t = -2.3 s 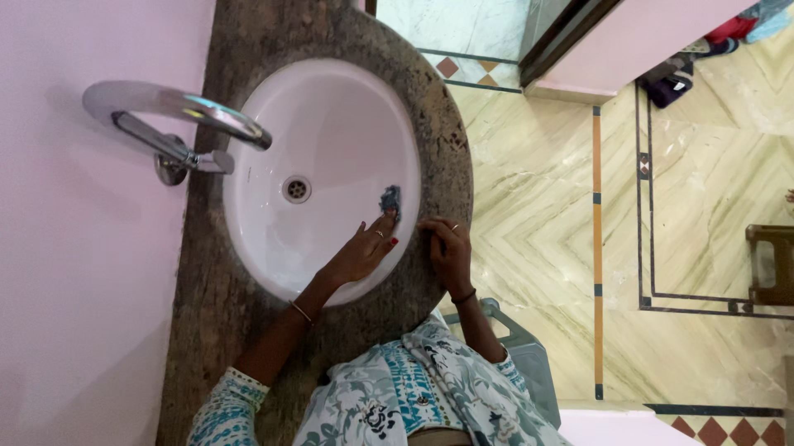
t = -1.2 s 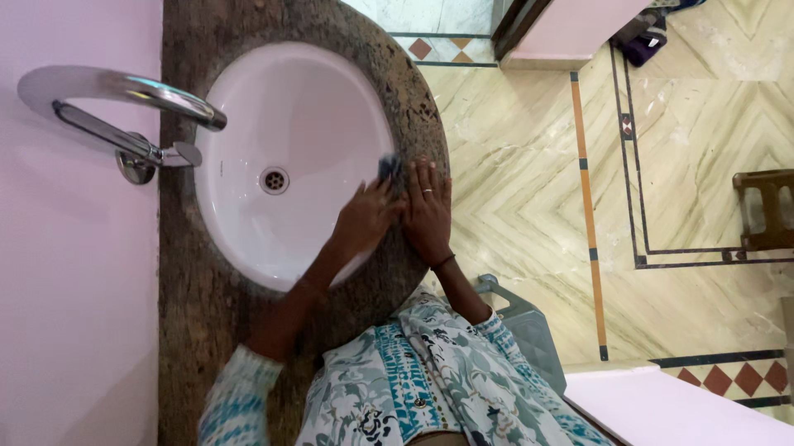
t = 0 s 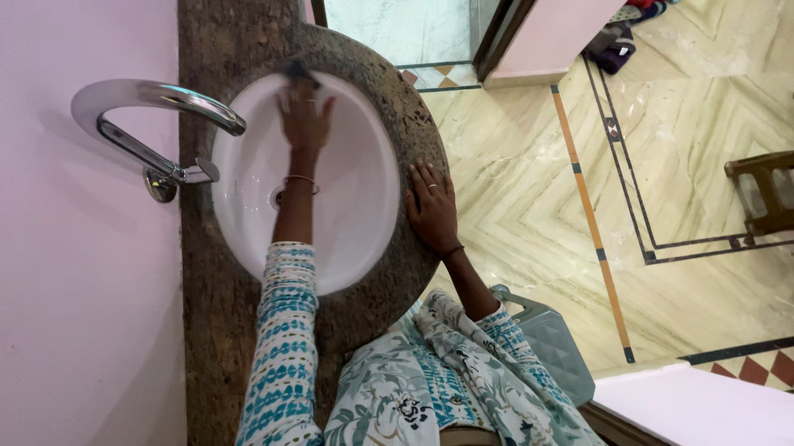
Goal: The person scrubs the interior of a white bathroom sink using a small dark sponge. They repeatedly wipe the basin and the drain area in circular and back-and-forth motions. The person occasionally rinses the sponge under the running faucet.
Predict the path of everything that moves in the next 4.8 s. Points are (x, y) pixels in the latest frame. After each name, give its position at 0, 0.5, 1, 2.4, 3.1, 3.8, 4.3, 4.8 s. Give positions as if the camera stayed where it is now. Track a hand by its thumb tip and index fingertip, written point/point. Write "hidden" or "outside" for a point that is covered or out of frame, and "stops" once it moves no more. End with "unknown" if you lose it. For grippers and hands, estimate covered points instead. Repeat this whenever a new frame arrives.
small dark scrub sponge: (299, 74) (226, 173) (310, 278) (324, 265) (309, 271) (318, 182) (324, 128) (301, 261)
left hand: (331, 98)/(304, 77) (273, 198)/(227, 175) (359, 289)/(330, 270) (241, 245)/(249, 224) (247, 243)/(252, 225) (243, 246)/(247, 229) stops
right hand: (408, 192)/(412, 165) (409, 193)/(412, 168) (408, 194)/(413, 168) (317, 287)/(324, 276) (314, 272)/(325, 270) (290, 264)/(295, 257) (334, 144)/(330, 133) (315, 265)/(320, 261)

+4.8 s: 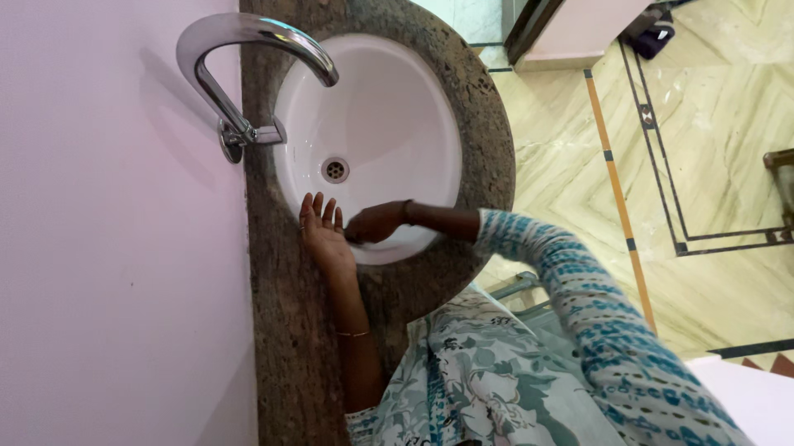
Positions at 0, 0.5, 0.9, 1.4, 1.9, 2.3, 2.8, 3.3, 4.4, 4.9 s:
small dark scrub sponge: (352, 235) (377, 107) (354, 227) (370, 244) (427, 159) (321, 189) (413, 127) (420, 216) (386, 254) (428, 234)
left hand: (307, 213)/(308, 197) (308, 214)/(310, 199) (308, 213)/(311, 197) (310, 214)/(311, 197) (311, 212)/(313, 195) (311, 217)/(314, 201) (313, 214)/(316, 199) (315, 213)/(316, 198) (326, 207)/(327, 194) (346, 206)/(344, 191)
right hand: (367, 239)/(370, 235) (395, 129)/(394, 128) (368, 216)/(361, 216) (387, 247)/(369, 241) (436, 181)/(426, 177) (351, 202)/(332, 201) (403, 168)/(406, 129) (423, 237)/(411, 229) (388, 284)/(388, 266) (419, 259)/(420, 246)

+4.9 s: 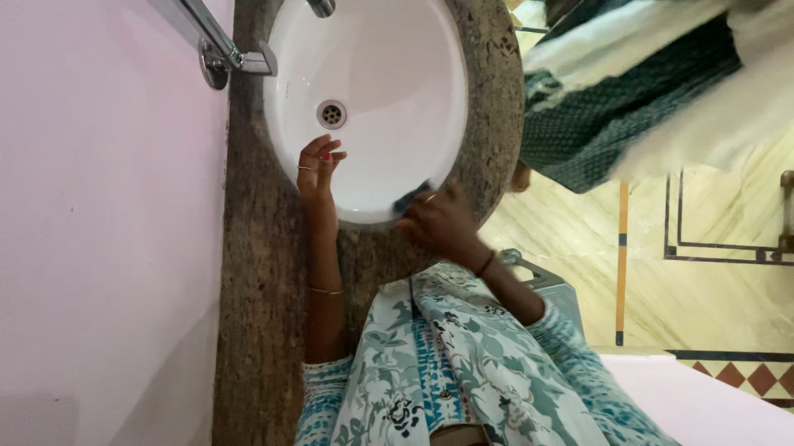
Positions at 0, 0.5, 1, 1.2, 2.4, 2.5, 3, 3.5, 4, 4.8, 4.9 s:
small dark scrub sponge: (413, 199) (411, 193) (456, 121) (456, 63) (281, 56) (285, 97) (396, 197) (461, 58) outside (287, 145) (306, 178)
left hand: (330, 156)/(331, 139) (423, 231)/(413, 197) (459, 145)/(458, 126) (465, 92)/(461, 71) (323, 86)/(282, 63) (326, 131)/(283, 106) (428, 215)/(398, 193) (484, 105)/(465, 73) (412, 5)/outside (339, 173)/(290, 151) (364, 197)/(312, 182)
right hand: (399, 224)/(404, 210) (423, 223)/(416, 209) (483, 150)/(479, 139) (483, 152)/(479, 144) (469, 109)/(478, 84) (469, 107)/(488, 71) (469, 107)/(488, 72) (479, 102)/(490, 71) stops

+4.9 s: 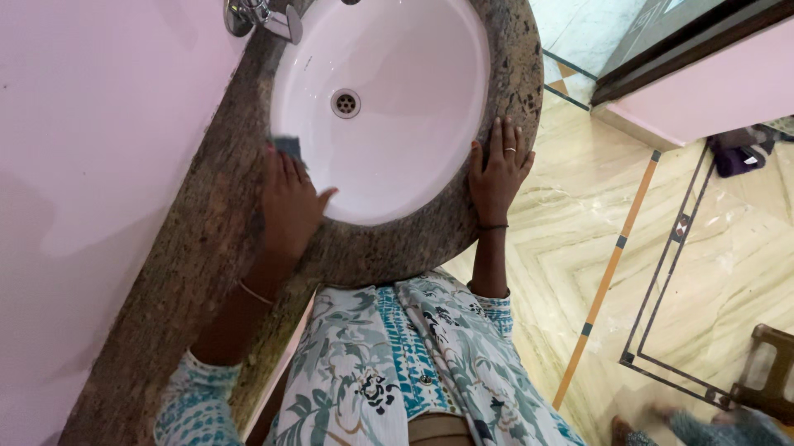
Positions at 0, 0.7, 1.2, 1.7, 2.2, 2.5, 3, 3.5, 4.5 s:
small dark scrub sponge: (287, 149) (363, 209) (426, 60) (435, 40) (396, 101) (350, 150) (356, 79) (348, 60) (402, 146)
left hand: (336, 188)/(292, 155) (308, 117)/(329, 118) (291, 104)/(306, 97) stops
right hand: (476, 143)/(498, 120) (367, 220)/(361, 200) (428, 71)/(420, 63) (435, 93)/(429, 37) (396, 128)/(394, 90) (360, 175)/(358, 144) (353, 121)/(356, 96) (339, 98)/(346, 60) (412, 134)/(398, 103)

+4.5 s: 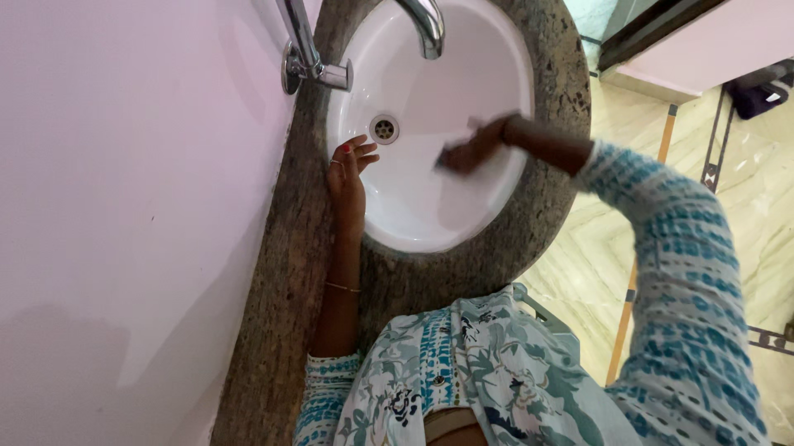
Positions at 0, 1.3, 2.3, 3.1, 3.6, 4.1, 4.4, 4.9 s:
small dark scrub sponge: (444, 161) (497, 153) (479, 151) (435, 192) (410, 215) (473, 98) (410, 181) (477, 86)
left hand: (345, 147)/(364, 138) (347, 148)/(366, 141) (376, 155)/(390, 154) (652, 416)/(643, 387) (563, 370)/(545, 366) (570, 387)/(566, 376) (620, 343)/(566, 327) (600, 347)/(573, 359)
right hand: (454, 148)/(433, 119) (489, 184)/(489, 147) (470, 187)/(468, 157) (468, 138)/(471, 133) (398, 216)/(411, 209) (466, 119)/(466, 106) (405, 199)/(415, 188) (467, 126)/(476, 90)

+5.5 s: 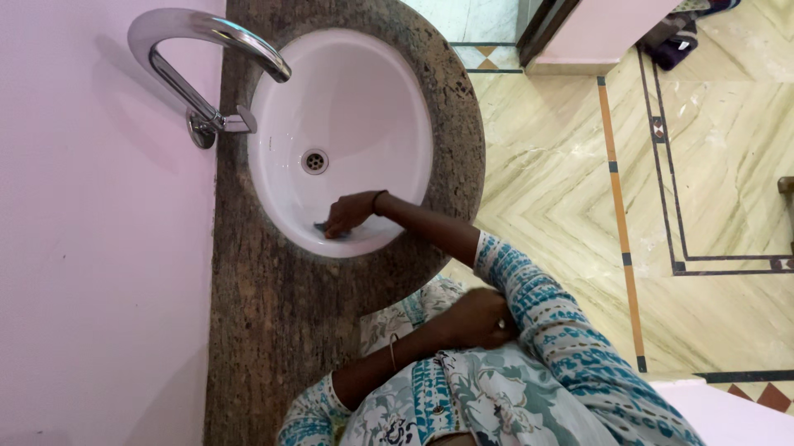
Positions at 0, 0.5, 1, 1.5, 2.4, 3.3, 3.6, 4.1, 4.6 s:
small dark scrub sponge: (328, 229) (372, 162) (375, 144) (377, 127) (375, 132) (342, 242) (410, 179) (314, 231) (294, 152)
left hand: (511, 337)/(508, 332) (502, 340)/(504, 336) (508, 289)/(483, 288) (455, 313)/(439, 308) (491, 346)/(488, 340) (282, 202)/(278, 184) (283, 201)/(276, 186) (258, 220)/(256, 203) (261, 219)/(263, 204)
right hand: (329, 233)/(347, 230) (373, 171)/(377, 166) (347, 177)/(350, 180) (375, 144)/(375, 146) (372, 151)/(375, 151) (346, 273)/(340, 248) (413, 208)/(404, 200) (305, 227)/(317, 227) (289, 172)/(288, 141)

